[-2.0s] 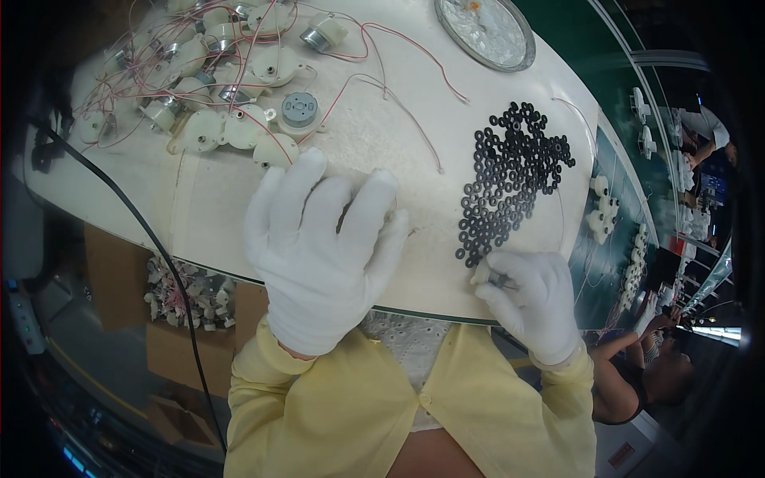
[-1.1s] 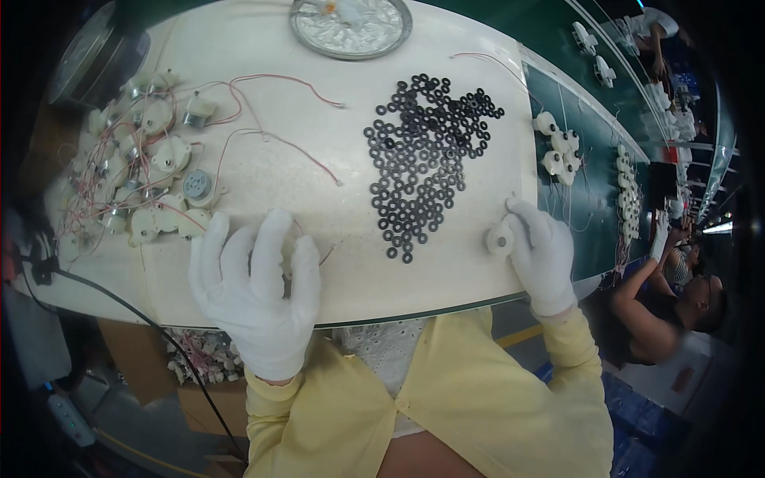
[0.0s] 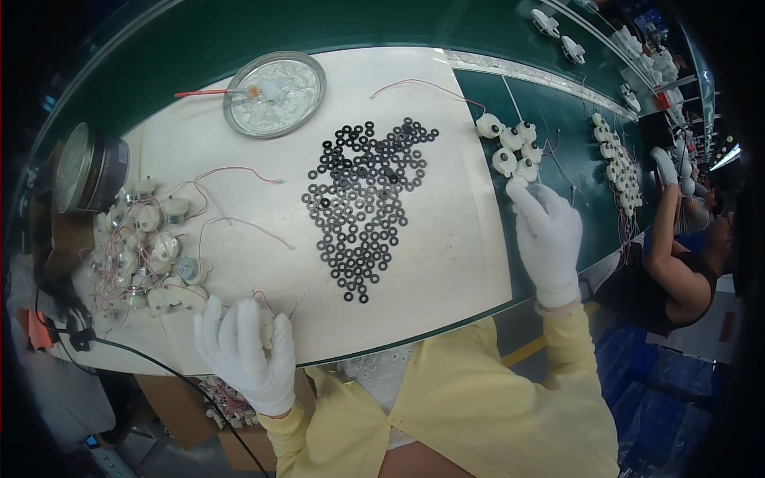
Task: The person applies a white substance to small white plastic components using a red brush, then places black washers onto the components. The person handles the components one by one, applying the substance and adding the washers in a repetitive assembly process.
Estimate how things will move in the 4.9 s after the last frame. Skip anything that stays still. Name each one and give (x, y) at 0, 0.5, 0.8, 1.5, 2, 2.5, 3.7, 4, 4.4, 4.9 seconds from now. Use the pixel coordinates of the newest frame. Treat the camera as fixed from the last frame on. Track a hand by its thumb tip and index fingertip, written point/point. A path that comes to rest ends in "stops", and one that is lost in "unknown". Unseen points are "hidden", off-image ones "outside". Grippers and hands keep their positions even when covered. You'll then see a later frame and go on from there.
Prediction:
white geared motor with wires: (267, 329) (339, 356) (452, 363) (438, 267) (454, 258) (465, 259) (400, 297) (415, 303) (439, 297) (485, 269)
white geared motor with wires: (195, 298) (195, 298) (195, 298) (241, 312) (221, 337) (221, 345) (228, 339) stops
left hand: (275, 318)/(248, 300) (369, 404)/(326, 363) (246, 317)/(216, 301) (254, 307)/(223, 289) (226, 339)/(199, 316) (229, 340)/(206, 317) (241, 334)/(213, 310) (240, 334)/(213, 309) (235, 334)/(214, 309) (227, 330)/(208, 309)
right hand: (519, 213)/(514, 191) (338, 384)/(345, 384) (434, 385)/(407, 360) (437, 280)/(424, 252) (464, 273)/(439, 238) (461, 257)/(451, 241) (400, 316)/(379, 282) (417, 319)/(402, 289) (435, 311)/(435, 286) (499, 249)/(491, 233)

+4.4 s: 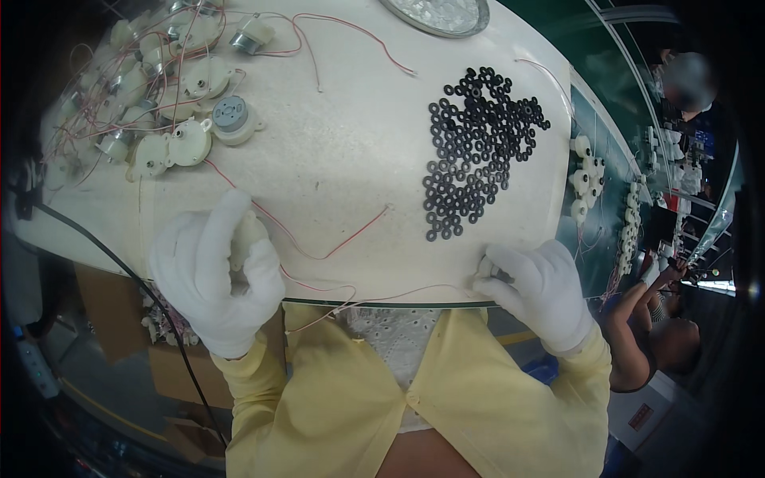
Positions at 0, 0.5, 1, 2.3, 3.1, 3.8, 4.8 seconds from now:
white geared motor with wires: (489, 271) (526, 262) (527, 269) (588, 221) stops
white geared motor with wires: (246, 243) (244, 238) (240, 235) (226, 282) (525, 281) (516, 237) (486, 231)
white geared motor with wires: (233, 119) (233, 119) (233, 119) (233, 119) (230, 122) (321, 229) (325, 242)
left hand: (254, 239)/(240, 193) (249, 230)/(230, 189) (237, 228)/(221, 185) (236, 301)/(178, 252) (263, 148)/(254, 88) (332, 218)/(327, 196) (322, 226)/(324, 219)
right hand: (481, 283)/(497, 259) (544, 249)/(545, 233) (515, 286)/(522, 255) (582, 234)/(601, 215) (542, 284)/(511, 268) (507, 252)/(521, 212) (479, 242)/(492, 211)

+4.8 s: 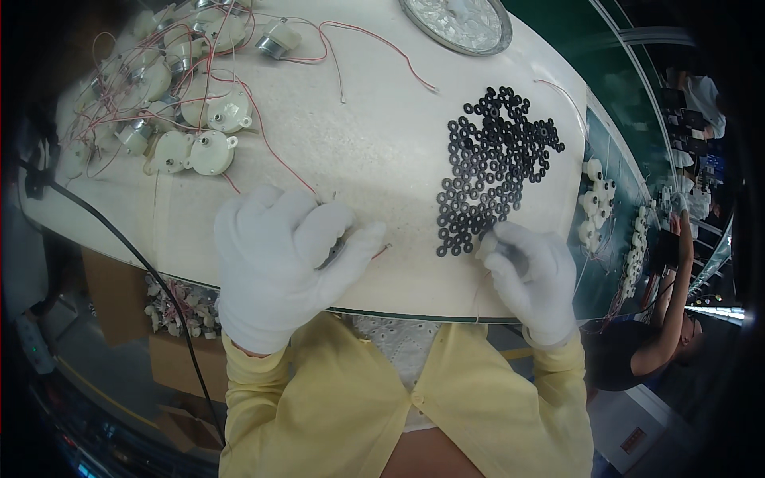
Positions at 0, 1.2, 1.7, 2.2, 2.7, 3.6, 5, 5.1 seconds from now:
white geared motor with wires: (495, 249) (532, 270) (606, 260) (591, 233) (601, 233) stops
white geared motor with wires: (338, 249) (360, 258) (349, 261) (330, 259) (323, 258) (616, 323) (546, 232) (544, 227)
white geared motor with wires: (279, 41) (279, 41) (279, 41) (279, 41) (279, 41) (279, 41) (305, 213) (308, 214)
left hand: (336, 233)/(340, 226) (351, 272)/(346, 240) (342, 265)/(345, 244) (319, 254)/(322, 239) (327, 259)/(316, 233) (426, 258)/(433, 222) (321, 193)/(322, 159) (321, 193)/(325, 163)
right hand: (487, 259)/(503, 229) (542, 275)/(565, 244) (593, 267)/(609, 243) (591, 244)/(602, 223) (589, 257)/(598, 247) (631, 324)/(611, 261) (562, 227)/(545, 209) (560, 223)/(544, 204)

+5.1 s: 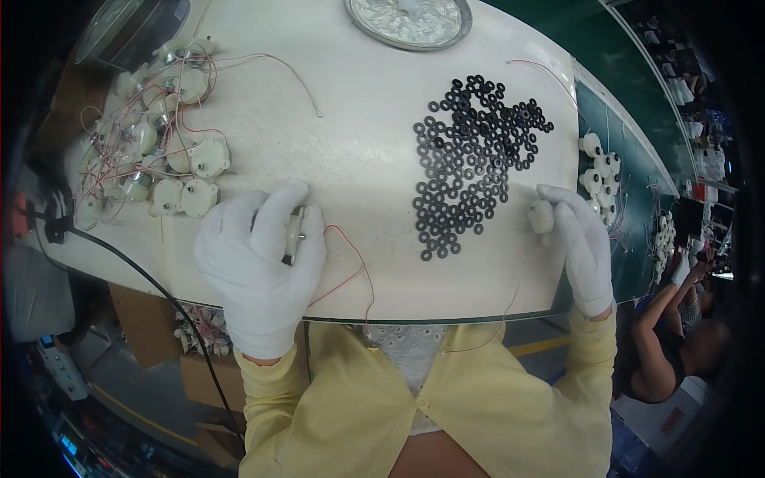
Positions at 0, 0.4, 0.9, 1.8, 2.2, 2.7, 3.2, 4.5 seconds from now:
white geared motor with wires: (541, 216) (532, 207) (520, 217) (548, 265) (540, 267) (623, 203) (598, 170) (618, 160)
white geared motor with wires: (293, 235) (293, 236) (292, 236) (282, 239) (274, 233) (275, 231) (271, 230) (541, 303)
left hand: (304, 214)/(299, 188) (289, 222)/(296, 202) (290, 221)/(296, 200) (287, 220)/(293, 200) (281, 217)/(288, 195) (280, 213)/(287, 195) (277, 214)/(282, 196) (385, 146)/(370, 63)
right hand: (558, 209)/(540, 191) (538, 210)/(536, 178) (519, 230)/(525, 200) (564, 259)/(564, 237) (531, 285)/(557, 245) (622, 218)/(631, 189) (616, 189)/(612, 162) (572, 244)/(514, 313)

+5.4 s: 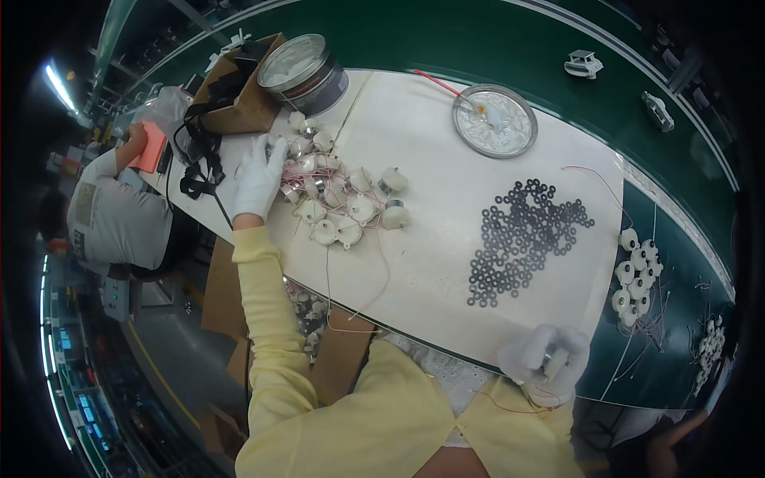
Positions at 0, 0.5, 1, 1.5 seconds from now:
white geared motor with wires: (553, 360) (555, 357) (633, 359) (607, 394)
white geared motor with wires: (394, 215) (394, 215) (400, 203) (418, 231)
left hand: (283, 157)/(274, 135) (310, 121)/(292, 106) (393, 207)/(399, 173) (408, 268)/(423, 240)
right hand: (574, 322)/(538, 368) (575, 325)/(534, 354) (655, 355)/(639, 322) (626, 397)/(611, 360)

